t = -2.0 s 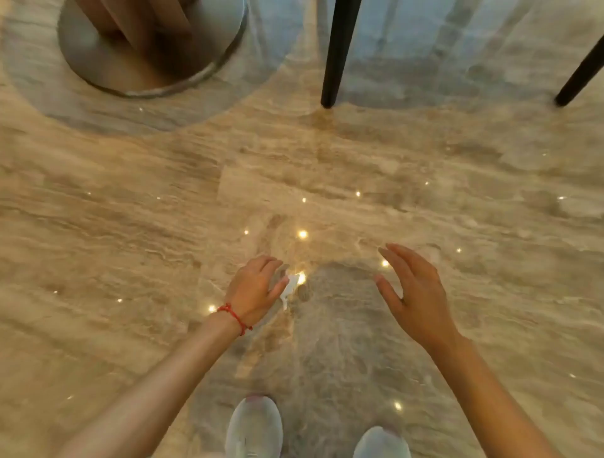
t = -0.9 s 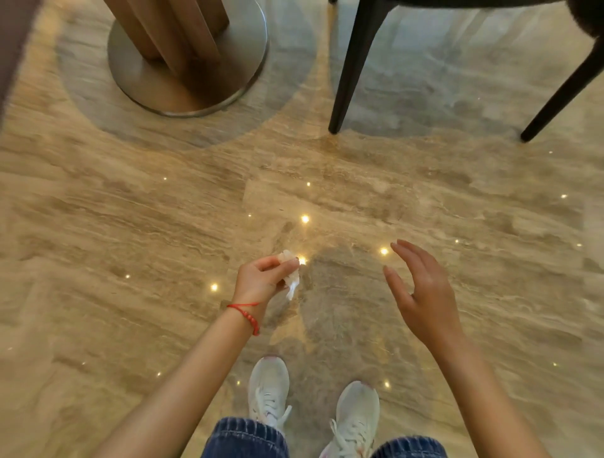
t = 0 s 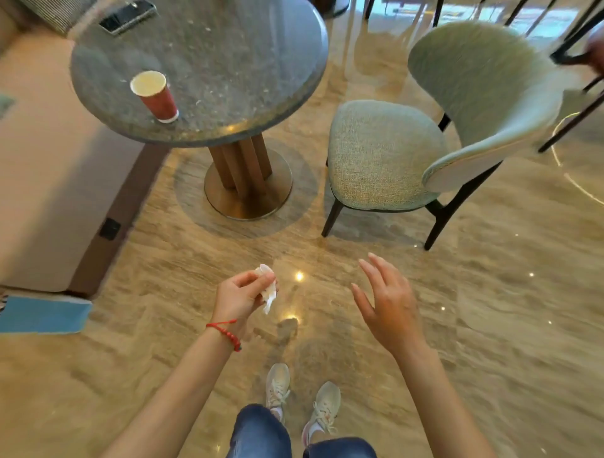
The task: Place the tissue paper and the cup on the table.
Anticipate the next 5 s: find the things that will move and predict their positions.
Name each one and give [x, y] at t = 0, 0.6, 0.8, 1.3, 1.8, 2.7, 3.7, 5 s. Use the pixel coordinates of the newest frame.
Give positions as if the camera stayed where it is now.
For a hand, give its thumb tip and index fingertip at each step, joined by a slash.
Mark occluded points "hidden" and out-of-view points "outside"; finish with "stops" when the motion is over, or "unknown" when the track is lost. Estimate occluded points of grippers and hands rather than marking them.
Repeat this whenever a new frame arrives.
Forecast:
crumpled white tissue: [268, 286] [200, 257] [161, 214] [94, 133] [114, 121] [105, 122] [183, 98] [531, 225]
red paper cup: [156, 96] [156, 96] [156, 96] [156, 96] [156, 96] [148, 93] [243, 127] [582, 318]
left hand: [274, 274]/[274, 278] [206, 241]/[209, 245] [170, 202]/[172, 207] [104, 128]/[106, 133] [119, 120]/[121, 123] [109, 123]/[111, 126] [196, 99]/[196, 104] [536, 231]/[528, 232]
right hand: [354, 288]/[363, 263] [316, 242]/[320, 213] [275, 203]/[279, 175] [184, 114]/[192, 93] [163, 103]/[179, 79] [139, 107]/[149, 77] [222, 131]/[252, 118] [565, 295]/[603, 332]

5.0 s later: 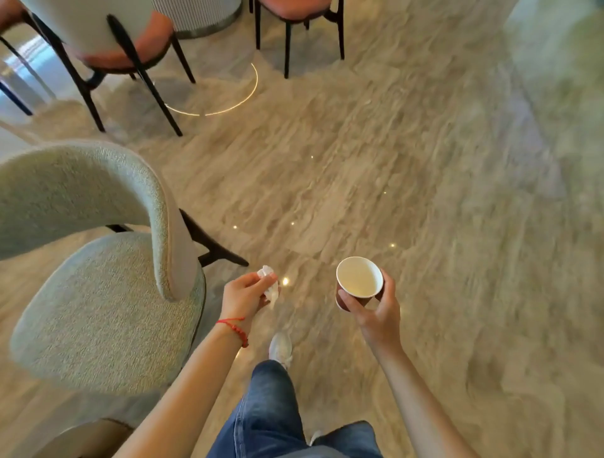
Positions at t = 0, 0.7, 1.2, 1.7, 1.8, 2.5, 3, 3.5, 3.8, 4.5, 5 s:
crumpled white tissue: [270, 282] [271, 137] [239, 77] [175, 42] [166, 39] [73, 30] outside outside outside outside outside
red paper cup: [358, 282] [337, 117] [292, 54] [216, 10] [203, 5] outside outside outside outside outside outside
left hand: [274, 272]/[274, 279] [274, 130]/[273, 136] [240, 69]/[242, 74] [173, 34]/[176, 40] [163, 31]/[166, 37] [67, 24]/[71, 27] outside outside outside outside outside
right hand: [340, 291]/[367, 268] [325, 119]/[342, 114] [282, 62]/[295, 49] [209, 20]/[217, 5] [197, 13]/[204, 1] [95, 6]/outside outside outside outside outside outside

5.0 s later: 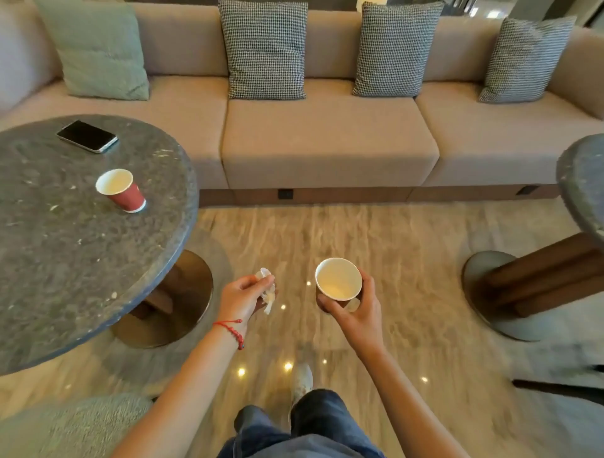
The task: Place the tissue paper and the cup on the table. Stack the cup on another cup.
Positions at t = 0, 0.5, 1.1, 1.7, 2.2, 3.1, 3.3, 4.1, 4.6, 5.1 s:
crumpled white tissue: [267, 289] [260, 194] [231, 135] [194, 153] [139, 195] [113, 213] [118, 215] [127, 220] [183, 257] [285, 335]
red paper cup: [338, 282] [317, 175] [272, 106] [208, 104] [141, 145] [92, 161] [104, 173] [98, 178] [124, 226] [200, 319]
red paper cup: [122, 191] [122, 191] [122, 191] [122, 191] [122, 191] [122, 191] [122, 191] [117, 194] [141, 236] [209, 322]
left hand: [273, 277]/[272, 283] [262, 186]/[261, 186] [230, 129]/[231, 130] [184, 150]/[189, 147] [127, 194]/[137, 191] [101, 212]/[108, 210] [106, 215]/[111, 211] [116, 224]/[123, 216] [170, 264]/[172, 256] [276, 347]/[278, 335]
right hand: [317, 299]/[346, 272] [303, 189]/[322, 165] [264, 120]/[273, 96] [211, 122]/[200, 93] [152, 161]/[128, 134] [109, 177]/[77, 149] [119, 185]/[84, 166] [118, 189]/[85, 176] [157, 228]/[112, 227] [236, 308]/[189, 330]

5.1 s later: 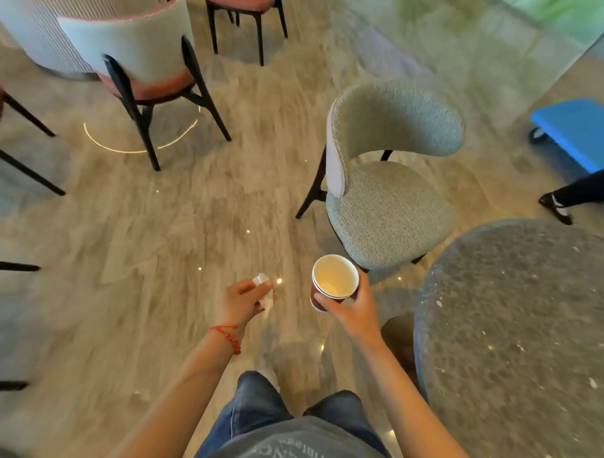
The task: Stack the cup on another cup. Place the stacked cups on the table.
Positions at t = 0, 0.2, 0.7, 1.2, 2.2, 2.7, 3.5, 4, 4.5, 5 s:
crumpled white tissue: [265, 291] [224, 274] [177, 194] [160, 121] [56, 45] [11, 6] outside outside outside outside
red paper cup: [335, 279] [289, 258] [238, 177] [206, 100] [90, 18] outside outside outside outside outside
red paper cup: [331, 288] [288, 268] [240, 190] [210, 113] [97, 31] outside outside outside outside outside
left hand: [270, 280]/[270, 289] [228, 262]/[229, 268] [179, 184]/[181, 189] [162, 113]/[163, 117] [55, 38]/[58, 42] [9, 0]/[12, 4] outside outside outside outside
right hand: [312, 298]/[339, 269] [269, 278]/[293, 249] [223, 196]/[241, 168] [198, 116]/[207, 93] [83, 30]/[91, 16] outside outside outside outside outside

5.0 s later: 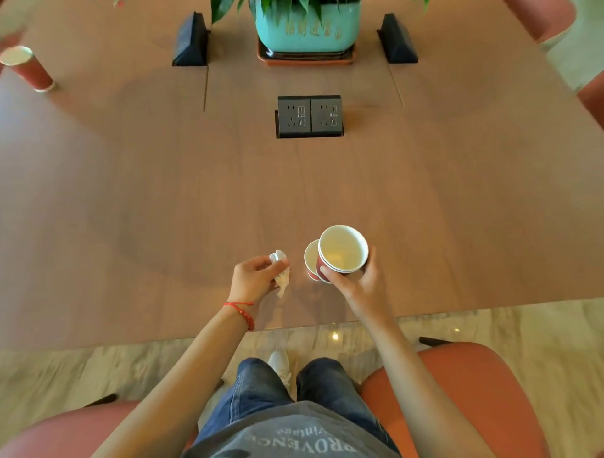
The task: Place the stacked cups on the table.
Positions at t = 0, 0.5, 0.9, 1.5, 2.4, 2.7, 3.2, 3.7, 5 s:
crumpled white tissue: [281, 271] [279, 273] [278, 275] [258, 272] [151, 353] outside outside outside hidden
red paper cup: [342, 251] [331, 246] [324, 255] [304, 249] [175, 280] [126, 366] outside outside hidden
red paper cup: [338, 259] [330, 252] [324, 259] [303, 253] [182, 286] [137, 369] outside outside hidden
red paper cup: [316, 262] [316, 262] [316, 262] [304, 259] [193, 294] [155, 371] outside outside hidden
left hand: [285, 262]/[283, 271] [283, 263]/[283, 271] [281, 264]/[281, 270] [260, 259]/[261, 266] [145, 340]/[155, 345] [109, 448]/[119, 446] outside outside unknown
right hand: [319, 272]/[345, 245] [313, 261]/[337, 233] [305, 272]/[332, 234] [287, 270]/[309, 239] [187, 308]/[170, 270] [150, 393]/[120, 360] outside outside unknown

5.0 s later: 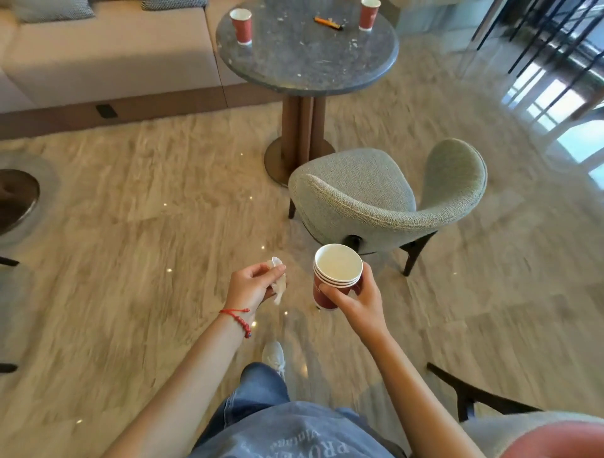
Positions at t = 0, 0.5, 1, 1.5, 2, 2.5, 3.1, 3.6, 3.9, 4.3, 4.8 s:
crumpled white tissue: [278, 279] [232, 178] [217, 105] [190, 47] [202, 22] [210, 11] [213, 20] [213, 21] [222, 21] [241, 32] [244, 69]
red paper cup: [337, 267] [277, 157] [260, 86] [229, 35] [234, 3] outside [243, 13] [245, 23] [254, 21] [264, 39] [254, 91]
red paper cup: [335, 276] [276, 163] [260, 92] [228, 40] [232, 7] outside [241, 15] [243, 24] [252, 23] [260, 41] [250, 92]
red paper cup: [331, 288] [274, 173] [259, 99] [225, 46] [229, 13] outside [240, 16] [242, 26] [249, 25] [257, 43] [246, 92]
red paper cup: [243, 26] [243, 26] [243, 26] [243, 26] [243, 26] [243, 26] [243, 26] [241, 29] [244, 30] [251, 47] [240, 95]
left hand: [284, 268]/[283, 274] [237, 172]/[233, 176] [219, 100]/[217, 101] [194, 44]/[191, 45] [206, 19]/[203, 20] [215, 12]/[211, 6] [218, 17]/[216, 17] [218, 18]/[217, 19] [228, 20]/[226, 18] [248, 31]/[246, 30] [251, 70]/[248, 68]
right hand: [322, 289]/[339, 260] [264, 171]/[280, 151] [251, 100]/[261, 84] [219, 45]/[232, 34] [223, 12]/[237, 2] outside [232, 22]/[249, 6] [232, 29]/[252, 18] [239, 24]/[260, 22] [248, 40]/[270, 41] [240, 87]/[259, 94]

